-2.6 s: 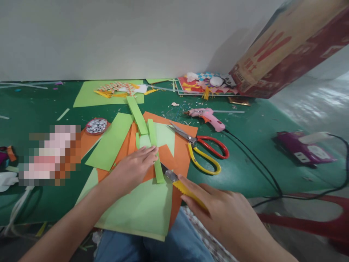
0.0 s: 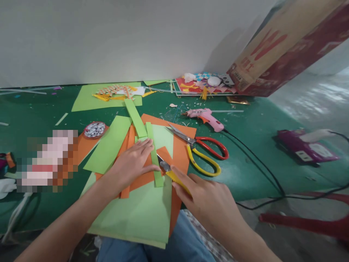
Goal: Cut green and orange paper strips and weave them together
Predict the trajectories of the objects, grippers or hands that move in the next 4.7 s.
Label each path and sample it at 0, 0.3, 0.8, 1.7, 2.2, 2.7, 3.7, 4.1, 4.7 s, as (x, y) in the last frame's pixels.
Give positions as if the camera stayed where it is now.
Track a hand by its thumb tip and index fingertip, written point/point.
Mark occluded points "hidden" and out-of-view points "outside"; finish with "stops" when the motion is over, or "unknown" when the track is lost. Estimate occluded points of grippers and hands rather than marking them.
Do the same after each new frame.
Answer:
yellow utility knife: (173, 177) (175, 176) (184, 175) (190, 196) (188, 195) (190, 194) (173, 171) (170, 174) (170, 171)
left hand: (161, 168)/(155, 147) (161, 168)/(156, 147) (162, 186)/(155, 147) (162, 169)/(155, 148) (162, 168)/(154, 147) (162, 167)/(155, 148) (156, 160)/(155, 148) stops
right hand: (177, 182)/(171, 167) (180, 181)/(173, 166) (193, 182)/(184, 167) (205, 200)/(188, 186) (202, 199)/(185, 185) (203, 198)/(187, 184) (179, 177)/(173, 164) (174, 177)/(169, 164) (173, 176)/(169, 163)

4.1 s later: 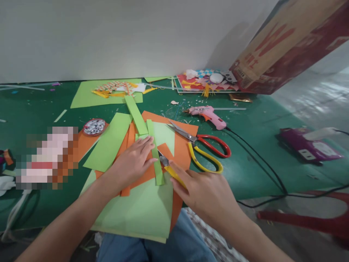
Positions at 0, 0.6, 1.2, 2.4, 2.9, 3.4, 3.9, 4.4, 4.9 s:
yellow utility knife: (171, 172) (171, 169) (169, 164) (165, 155) (165, 154) (170, 150) (170, 158) (166, 151) (165, 148)
left hand: (158, 157)/(155, 146) (158, 157)/(155, 146) (158, 157)/(155, 146) (160, 158)/(153, 132) stops
right hand: (175, 175)/(170, 162) (174, 174)/(170, 161) (171, 169)/(167, 154) (169, 163)/(166, 149) (169, 161)/(166, 148) (173, 158)/(170, 145) (173, 165)/(165, 149) (168, 156)/(165, 143) (167, 154)/(165, 142)

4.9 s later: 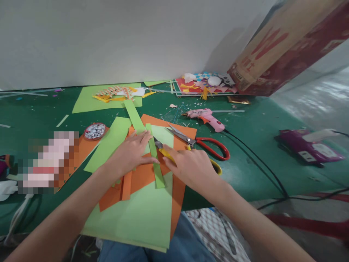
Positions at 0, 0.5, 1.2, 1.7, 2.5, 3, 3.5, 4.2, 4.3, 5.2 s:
yellow utility knife: (164, 151) (162, 146) (161, 144) (160, 139) (162, 133) (173, 121) (167, 128) (165, 132) (165, 132) (172, 143)
folded orange paper strip: (128, 175) (128, 175) (128, 175) (128, 175) (128, 175) (128, 175) (128, 175) (127, 162) (128, 164) (151, 188)
left hand: (160, 160)/(152, 137) (158, 162)/(152, 137) (156, 148)/(149, 131) (154, 148)/(151, 132) (154, 149)/(151, 132) (150, 136)/(147, 126) (139, 137)/(142, 125) (130, 139)/(121, 150) (132, 144)/(125, 154) (160, 169)/(150, 178)
right hand: (166, 157)/(164, 145) (166, 150)/(164, 141) (164, 148)/(162, 138) (161, 142)/(160, 134) (164, 137)/(162, 127) (174, 125)/(176, 116) (168, 131)/(169, 122) (166, 136)/(164, 125) (165, 136)/(164, 125) (165, 128)/(161, 122)

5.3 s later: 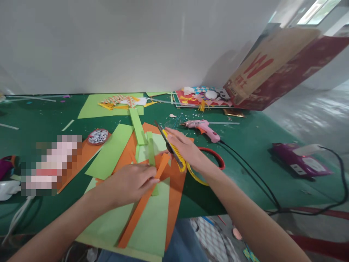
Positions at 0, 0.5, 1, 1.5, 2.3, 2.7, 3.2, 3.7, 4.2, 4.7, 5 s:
yellow utility knife: (173, 148) (175, 145) (177, 143) (179, 140) (175, 145) (174, 145) (174, 148) (183, 171) (179, 183) (177, 184) (172, 185)
narrow folded green paper strip: (152, 158) (152, 156) (140, 170) (142, 152) stops
folded orange paper strip: (148, 194) (151, 193) (151, 170) (153, 155) (152, 151) (151, 151) (149, 143) stops
left hand: (158, 179)/(149, 187) (160, 179)/(157, 182) (156, 152)/(147, 163) (160, 163)/(155, 158) (156, 178)/(152, 165) (159, 180)/(154, 165) (154, 163)/(155, 150) (152, 161)/(155, 156) (151, 160)/(155, 157) (152, 160)/(155, 156) (152, 160)/(152, 161)
right hand: (167, 135)/(163, 129) (170, 132)/(167, 127) (173, 129)/(169, 124) (175, 126)/(172, 122) (169, 132)/(167, 125) (168, 133)/(168, 125) (167, 137)/(164, 134) (189, 175)/(181, 165) (186, 185)/(177, 179) (184, 186)/(175, 178) (177, 190)/(166, 178)

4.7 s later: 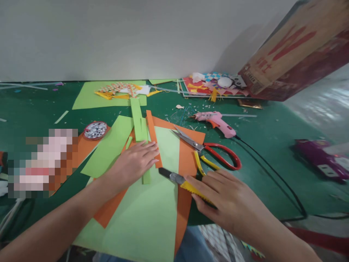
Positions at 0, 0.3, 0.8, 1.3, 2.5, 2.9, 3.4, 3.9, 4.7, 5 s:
yellow utility knife: (187, 186) (181, 188) (182, 190) (182, 185) (181, 188) (180, 186) (177, 175) (175, 168) (178, 179) (178, 178)
folded orange paper strip: (153, 138) (154, 138) (154, 138) (154, 138) (156, 146) (156, 147) (156, 147) (156, 147) (159, 157) (159, 157)
left hand: (156, 158)/(160, 153) (157, 158)/(157, 158) (156, 158)/(157, 157) (156, 157)/(158, 156) (165, 169)/(161, 161) (166, 174)/(158, 150) (165, 173)/(159, 150) (165, 174)/(159, 154) (167, 173)/(161, 147) (168, 177)/(161, 147)
right hand: (195, 190)/(184, 179) (187, 194)/(174, 179) (189, 196)/(176, 182) (187, 189)/(175, 176) (187, 193)/(174, 179) (187, 191)/(174, 177) (184, 179)/(173, 166) (180, 172)/(172, 161) (184, 183)/(174, 171) (184, 182)/(174, 169)

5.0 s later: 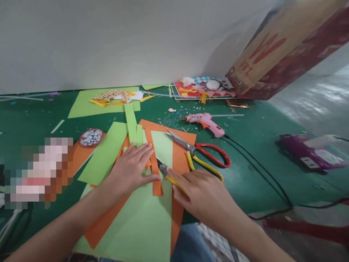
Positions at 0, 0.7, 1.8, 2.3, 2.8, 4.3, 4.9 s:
yellow utility knife: (172, 180) (172, 176) (168, 163) (166, 157) (161, 148) (157, 137) (155, 140)
folded orange paper strip: (153, 161) (155, 161) (155, 160) (155, 161) (155, 161) (152, 159) (146, 155)
left hand: (163, 179)/(156, 151) (159, 168)/(155, 152) (159, 157)/(152, 147) (158, 157)/(151, 136) (155, 157)/(151, 137) (144, 139)/(146, 131) (133, 141)/(127, 153)
right hand: (178, 183)/(168, 171) (177, 178)/(168, 167) (172, 167)/(163, 155) (170, 161)/(163, 151) (164, 150)/(159, 141) (161, 141)/(159, 130) (137, 190)/(133, 172)

